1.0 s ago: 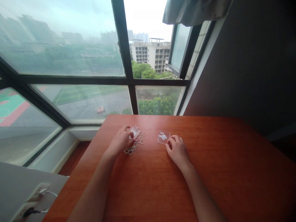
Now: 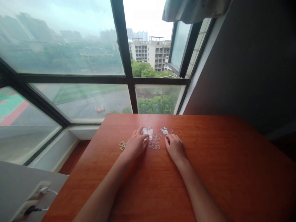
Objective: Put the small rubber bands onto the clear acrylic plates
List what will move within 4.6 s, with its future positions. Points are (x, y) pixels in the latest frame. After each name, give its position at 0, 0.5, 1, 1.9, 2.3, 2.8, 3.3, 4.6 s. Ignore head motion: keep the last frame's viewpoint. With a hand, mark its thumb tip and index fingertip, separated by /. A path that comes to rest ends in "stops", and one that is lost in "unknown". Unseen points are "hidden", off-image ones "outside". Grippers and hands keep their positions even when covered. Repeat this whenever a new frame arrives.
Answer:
clear acrylic plate with white print: (166, 132) (166, 132) (167, 133) (166, 132) (166, 133) (165, 134) (162, 137) (162, 138)
left hand: (147, 141)/(149, 137) (132, 153)/(131, 144) (149, 149)/(150, 149) (141, 137)/(144, 134) (144, 140)/(147, 136) (140, 148)/(142, 150) (134, 152)/(134, 150) (148, 143)/(150, 143)
right hand: (167, 139)/(166, 140) (168, 140)/(167, 140) (160, 142)/(156, 137) (165, 142)/(160, 136) (158, 148)/(153, 147) (169, 141)/(165, 139) (169, 143)/(165, 144) (167, 143)/(164, 144)

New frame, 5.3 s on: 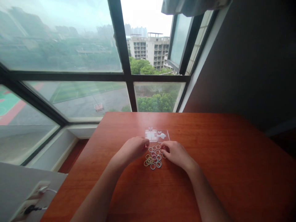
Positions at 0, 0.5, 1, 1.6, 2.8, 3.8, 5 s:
left hand: (145, 147)/(146, 150) (147, 150)/(147, 151) (148, 149)/(150, 150) (149, 143)/(153, 144) (154, 143)/(156, 144) (151, 137)/(152, 139) (147, 135)/(148, 135)
right hand: (163, 151)/(162, 151) (164, 149)/(163, 151) (164, 149)/(163, 151) (164, 142)/(163, 144) (160, 142)/(159, 143) (160, 147)/(160, 148) (166, 153)/(165, 155)

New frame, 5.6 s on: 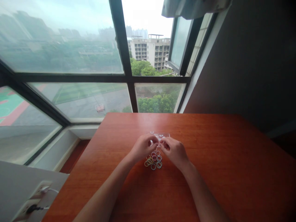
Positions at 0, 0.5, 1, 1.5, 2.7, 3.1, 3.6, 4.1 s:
pale pink rubber band: hidden hidden (160, 158) (160, 158) (160, 158) (160, 158) (159, 157) (159, 152)
left hand: (156, 144)/(157, 146) (147, 136)/(148, 136) (156, 143)/(156, 144) (154, 142)/(155, 143) (156, 143)/(157, 144) (147, 137)/(147, 137) (147, 137)/(150, 137) (156, 146)/(158, 148)
right hand: (161, 144)/(160, 144) (160, 151)/(160, 153) (161, 143)/(161, 145) (161, 143)/(160, 144) (160, 145)/(158, 146) (163, 154)/(162, 156) (162, 154)/(162, 155) (161, 145)/(161, 147)

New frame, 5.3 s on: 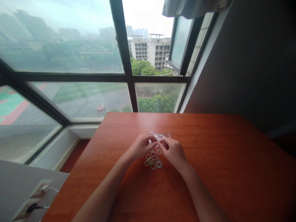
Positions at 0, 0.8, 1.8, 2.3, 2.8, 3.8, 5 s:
pink rubber band: (154, 157) (155, 157) (158, 140) hidden hidden hidden hidden
pale pink rubber band: (153, 154) (153, 154) (153, 154) (153, 154) (158, 141) hidden hidden
left hand: (156, 144)/(156, 145) (150, 137)/(152, 136) (153, 141)/(154, 142) (150, 135)/(152, 135) (156, 143)/(157, 143) (152, 139)/(154, 139) (146, 139)/(148, 140)
right hand: (159, 144)/(159, 146) (158, 156)/(158, 158) (161, 142)/(161, 142) (154, 153)/(155, 154) (160, 141)/(160, 143) (158, 148)/(157, 149) (162, 148)/(160, 149)

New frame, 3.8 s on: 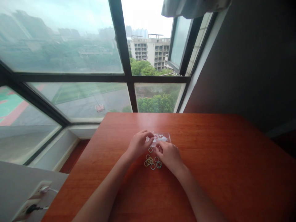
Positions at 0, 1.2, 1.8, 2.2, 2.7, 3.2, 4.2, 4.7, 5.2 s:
pale pink rubber band: (159, 152) (159, 152) (158, 150) (156, 144) hidden hidden hidden hidden hidden
white rubber band: (156, 159) (156, 159) (156, 159) (156, 159) (156, 159) (156, 158) (157, 152) (156, 142) hidden
left hand: (152, 139)/(154, 139) (146, 139)/(148, 140) (150, 144)/(150, 146) (154, 146)/(155, 147) (146, 140)/(147, 142) (147, 141)/(148, 142) (152, 144)/(153, 146) (150, 143)/(151, 145) (145, 139)/(146, 139)
right hand: (157, 148)/(157, 149) (162, 148)/(160, 149) (160, 149)/(160, 150) (159, 145)/(158, 145) (160, 151)/(159, 152) (160, 156)/(160, 159) (159, 150)/(159, 152) (160, 146)/(159, 147) (160, 163)/(161, 164)

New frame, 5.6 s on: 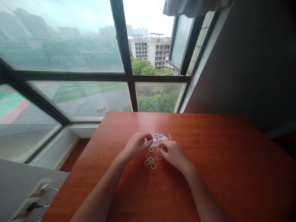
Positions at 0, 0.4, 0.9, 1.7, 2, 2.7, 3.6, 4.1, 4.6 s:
light blue rubber band: (159, 150) (157, 143) hidden hidden hidden hidden hidden hidden hidden
pale green rubber band: (160, 157) (160, 157) (160, 157) (158, 152) (157, 144) hidden hidden hidden hidden
white rubber band: (151, 149) (151, 149) (151, 149) (151, 149) (151, 149) (151, 149) (159, 154) (157, 145) hidden
left hand: (151, 141)/(152, 143) (153, 144)/(154, 146) (147, 140)/(148, 142) (152, 142)/(152, 144) (156, 146)/(157, 147) (145, 138)/(147, 139) (147, 140)/(149, 142) (154, 145)/(156, 148) (147, 141)/(147, 142)
right hand: (160, 149)/(159, 150) (160, 145)/(159, 146) (161, 152)/(159, 153) (160, 151)/(160, 152) (160, 145)/(159, 147) (160, 153)/(159, 156) (160, 152)/(161, 153) (160, 145)/(159, 145) (150, 160)/(151, 160)

